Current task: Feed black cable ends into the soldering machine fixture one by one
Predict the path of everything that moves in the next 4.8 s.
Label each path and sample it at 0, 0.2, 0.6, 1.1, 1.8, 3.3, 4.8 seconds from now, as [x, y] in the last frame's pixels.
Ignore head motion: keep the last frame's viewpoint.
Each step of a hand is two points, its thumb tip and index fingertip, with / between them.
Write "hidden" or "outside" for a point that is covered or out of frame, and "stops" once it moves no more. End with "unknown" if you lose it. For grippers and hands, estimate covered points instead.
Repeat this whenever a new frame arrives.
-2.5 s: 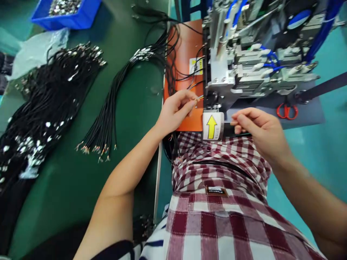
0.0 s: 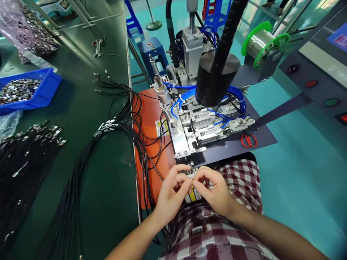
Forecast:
left hand: [191, 180]/[190, 169] [194, 180]/[193, 181] [193, 177]/[192, 180] [193, 177]/[193, 178] [193, 181]/[194, 180] [192, 179]/[192, 183] [191, 179]/[191, 183]
right hand: [194, 181]/[195, 186] [194, 182]/[197, 189] [196, 181]/[195, 180] [196, 173]/[197, 178] [197, 179]/[195, 178] [197, 177]/[198, 182] [194, 178]/[197, 183]

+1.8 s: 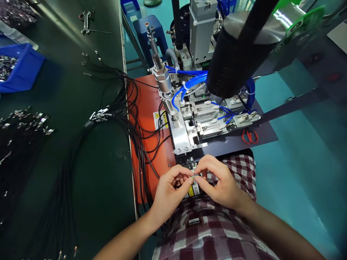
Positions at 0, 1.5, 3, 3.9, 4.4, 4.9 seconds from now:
right hand: [197, 177]/[196, 176] [197, 174]/[199, 180] [195, 176]/[197, 181] [194, 172]/[193, 176] stops

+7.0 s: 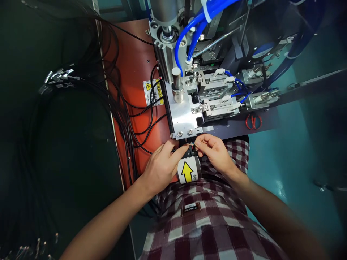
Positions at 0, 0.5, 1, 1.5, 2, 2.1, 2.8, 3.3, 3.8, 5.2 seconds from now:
right hand: [194, 141]/[196, 146] [194, 140]/[197, 146] [196, 142]/[197, 145] [197, 142]/[196, 145] [198, 144]/[195, 144] [197, 144]/[195, 145] [198, 141]/[198, 145] [197, 142]/[195, 145] [192, 149]/[194, 153] [195, 140]/[195, 146]

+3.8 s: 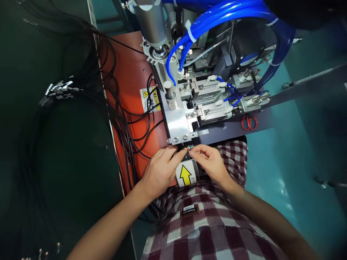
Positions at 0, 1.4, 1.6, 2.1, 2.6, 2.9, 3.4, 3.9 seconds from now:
left hand: [178, 158]/[186, 149] [178, 158]/[184, 151] [177, 156]/[185, 151] [178, 157]/[184, 150] [177, 158]/[185, 149] [180, 159]/[186, 148] [167, 173]/[167, 156] [167, 169]/[164, 150]
right hand: [189, 153]/[191, 156] [192, 144]/[193, 150] [191, 144]/[193, 149] [191, 143]/[193, 149] [191, 142]/[192, 150] [191, 142]/[192, 149] [192, 143]/[194, 150] [208, 138]/[204, 144]

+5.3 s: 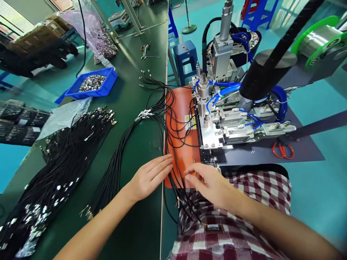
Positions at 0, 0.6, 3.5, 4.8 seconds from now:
black cable with stripped wire ends: hidden [183, 163] [186, 164] [186, 153]
left hand: [165, 174]/[174, 169] [171, 165]/[179, 155] [156, 136]/[159, 135] [221, 170]/[220, 169]
right hand: [187, 177]/[185, 180] [201, 193]/[206, 200] [211, 194]/[210, 198] [220, 170]/[220, 174]

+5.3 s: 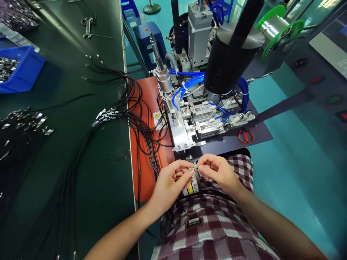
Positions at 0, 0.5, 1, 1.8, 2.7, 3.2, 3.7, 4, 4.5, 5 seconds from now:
left hand: [195, 172]/[194, 168] [195, 173]/[194, 169] [194, 170]/[193, 167] [196, 173]/[194, 173] [194, 169]/[190, 173] [192, 171]/[192, 173] [191, 168]/[188, 171] [194, 169]/[189, 172] [192, 169]/[190, 173] [192, 167]/[189, 170]

